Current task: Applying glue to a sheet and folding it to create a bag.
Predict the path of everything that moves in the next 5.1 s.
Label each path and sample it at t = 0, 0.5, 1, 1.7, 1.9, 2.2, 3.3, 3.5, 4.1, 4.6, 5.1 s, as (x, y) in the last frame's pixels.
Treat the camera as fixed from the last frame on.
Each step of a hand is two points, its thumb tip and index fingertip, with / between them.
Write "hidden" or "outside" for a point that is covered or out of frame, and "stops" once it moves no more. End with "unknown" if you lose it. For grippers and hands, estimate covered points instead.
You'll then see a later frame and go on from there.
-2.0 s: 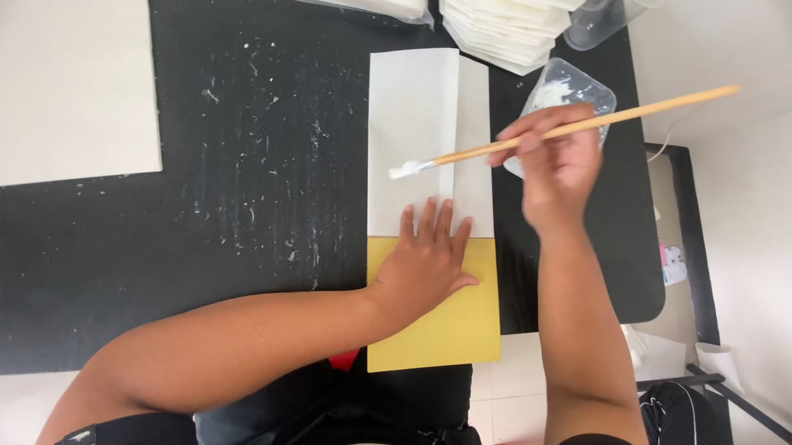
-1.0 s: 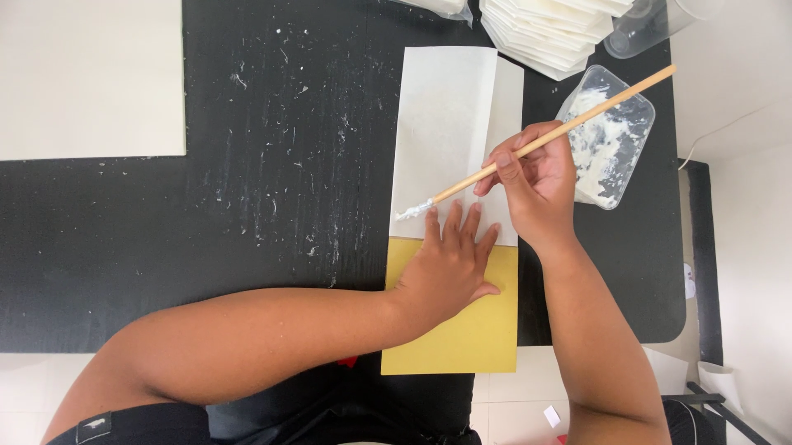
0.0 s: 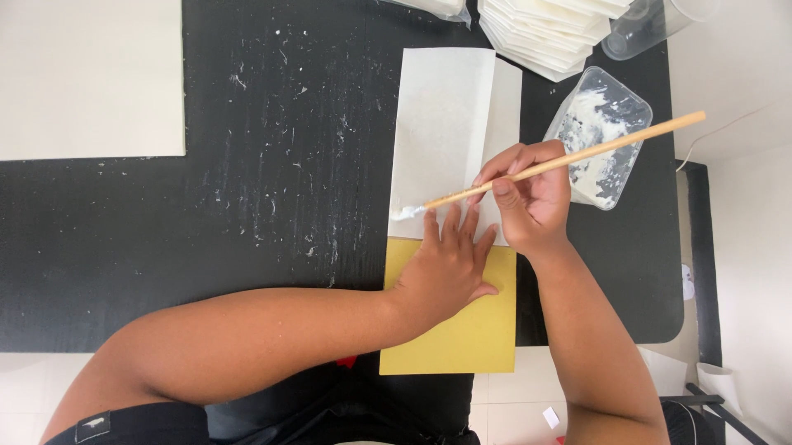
wooden glue brush: (548, 166) (536, 168) (559, 163) (622, 153) (667, 152) (685, 160) (767, 159) (760, 136) (714, 118) (684, 99) (684, 99)
left hand: (493, 292)/(491, 230) (493, 290)/(490, 231) (494, 292)/(490, 231) (481, 259)/(485, 206) (482, 252)/(501, 201) (468, 219)/(460, 223) (462, 239)/(494, 201) (444, 229)/(509, 204) (439, 229)/(501, 219) (441, 232)/(497, 218) (452, 238)/(483, 221)
right hand: (498, 179)/(515, 171) (494, 184)/(509, 177) (512, 168)/(524, 162) (623, 151)/(623, 142) (676, 141)/(660, 137) (701, 147)/(682, 142) (773, 134)/(762, 137) (717, 115)/(706, 128) (684, 109)/(667, 98) (692, 112)/(714, 100) (510, 146)/(491, 110)

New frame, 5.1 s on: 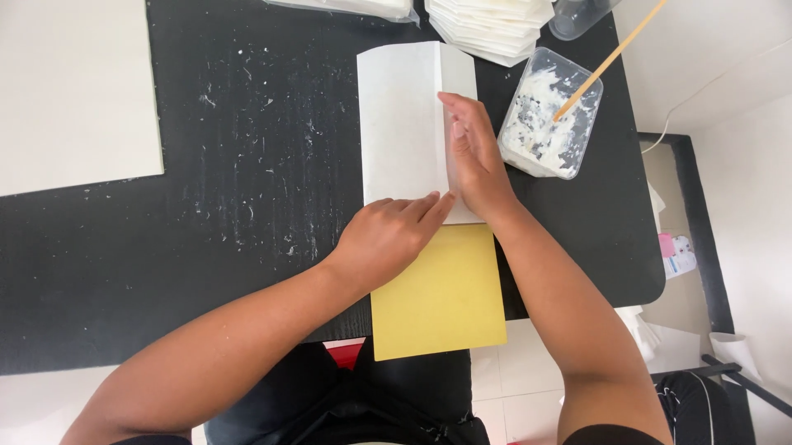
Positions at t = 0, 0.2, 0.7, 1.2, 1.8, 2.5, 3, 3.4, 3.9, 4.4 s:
creased white paper sheet: (423, 133) (424, 135) (423, 136) (421, 138) (420, 136) (422, 136) (422, 133) (408, 133) (381, 137) (378, 134)
left hand: (422, 220)/(449, 199) (429, 223)/(458, 203) (403, 195)/(419, 168) (371, 241)/(369, 188) (366, 247)/(375, 188) (369, 251)/(374, 196) (342, 172)/(343, 136) (299, 144)/(310, 144) (295, 147)/(267, 103) (343, 162)/(331, 123)
right hand: (457, 123)/(439, 94) (454, 119)/(442, 100) (433, 150)/(434, 107) (434, 151)/(430, 112) (433, 150)/(430, 113) (436, 143)/(434, 110) (441, 129)/(448, 97) (449, 187)/(380, 135) (487, 193)/(455, 147) (635, 77)/(632, 78)

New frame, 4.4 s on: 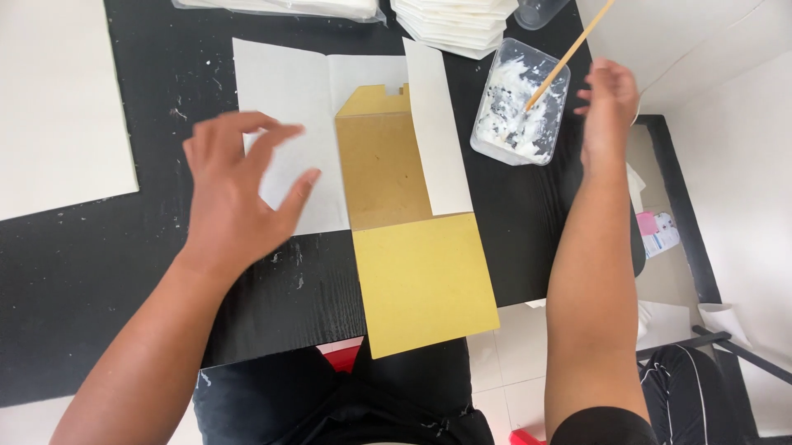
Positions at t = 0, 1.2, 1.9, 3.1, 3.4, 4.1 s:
wooden glue brush: (569, 53) (649, 53) (638, 61) (653, 77) stops
left hand: (316, 168)/(300, 130) (423, 247)/(413, 210) (424, 246)/(435, 200) (423, 246)/(416, 212) (423, 247)/(426, 205) (423, 248)/(425, 205)
right hand: (598, 64)/(596, 65) (631, 59)/(637, 56) (614, 74)/(625, 58) (623, 87)/(628, 68) (626, 88)/(630, 69) (636, 88)/(640, 65)

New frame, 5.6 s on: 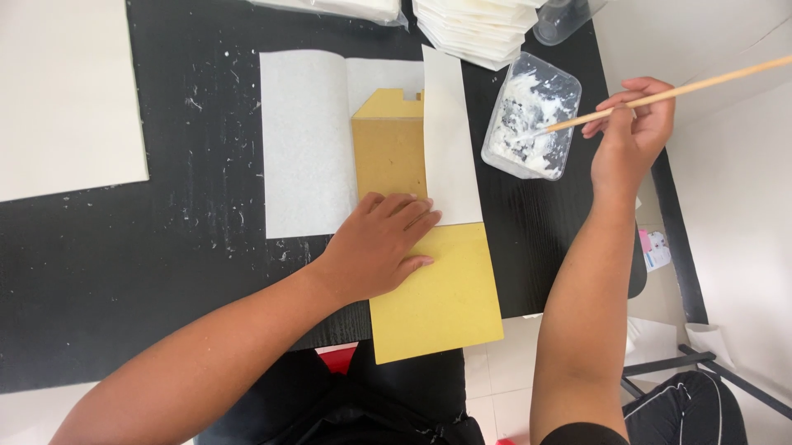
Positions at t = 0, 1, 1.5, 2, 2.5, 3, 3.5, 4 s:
wooden glue brush: (656, 98) (585, 92) (393, 128) (388, 145) (382, 149) (387, 147) (391, 133) (387, 134)
right hand: (620, 111)/(626, 87) (613, 82)/(620, 76) (348, 154)/(358, 148) (346, 172)/(353, 164) (340, 180)/(347, 172) (347, 171)/(353, 163) (352, 152)/(360, 147) (353, 154)/(362, 148)

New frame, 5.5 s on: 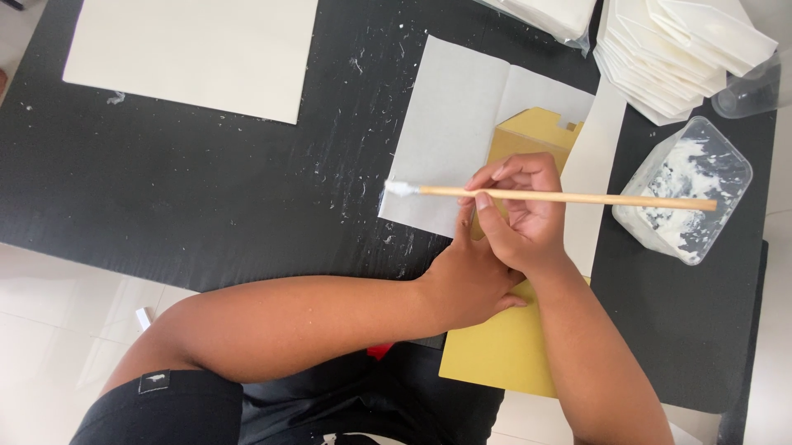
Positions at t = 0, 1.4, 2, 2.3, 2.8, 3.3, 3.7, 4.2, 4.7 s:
wooden glue brush: (551, 197) (549, 173) (549, 175) (548, 167) (594, 132) (539, 42) (558, 34) (572, 34) (557, 59)
left hand: (522, 302)/(529, 258) (524, 303)/(542, 257) stops
right hand: (475, 195)/(499, 177) (494, 167)/(528, 149) (491, 179)/(518, 168) (494, 167)/(517, 161) (538, 133)/(566, 125) (486, 59)/(508, 61) (499, 43)/(521, 48) (509, 44)/(534, 43) (495, 79)/(514, 67)

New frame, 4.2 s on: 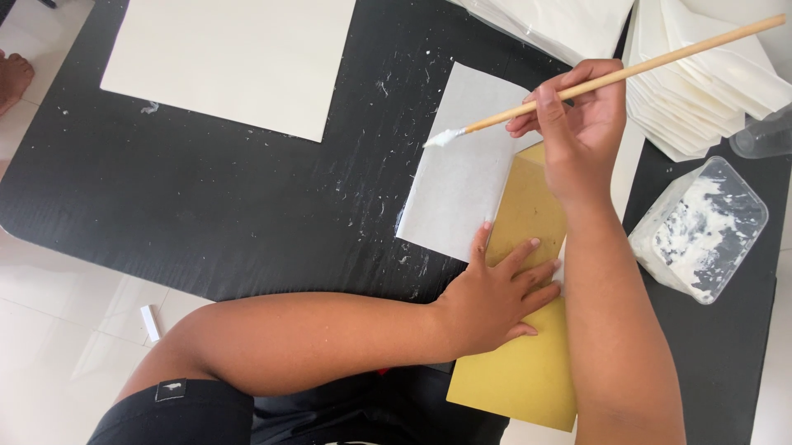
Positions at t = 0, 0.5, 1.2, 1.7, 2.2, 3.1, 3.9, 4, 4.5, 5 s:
wooden glue brush: (604, 80) (586, 100) (586, 102) (603, 100) (615, 88) (598, 90) (600, 90) (606, 91) (606, 92) (614, 92)
right hand: (542, 85)/(566, 85) (523, 114)/(542, 104) (523, 114)/(544, 101) (543, 101)/(565, 92) (563, 82)/(584, 80) (552, 95)/(571, 82) (548, 88)/(562, 84) (551, 85)/(566, 81) (553, 83)/(568, 80) (566, 81)/(580, 79)

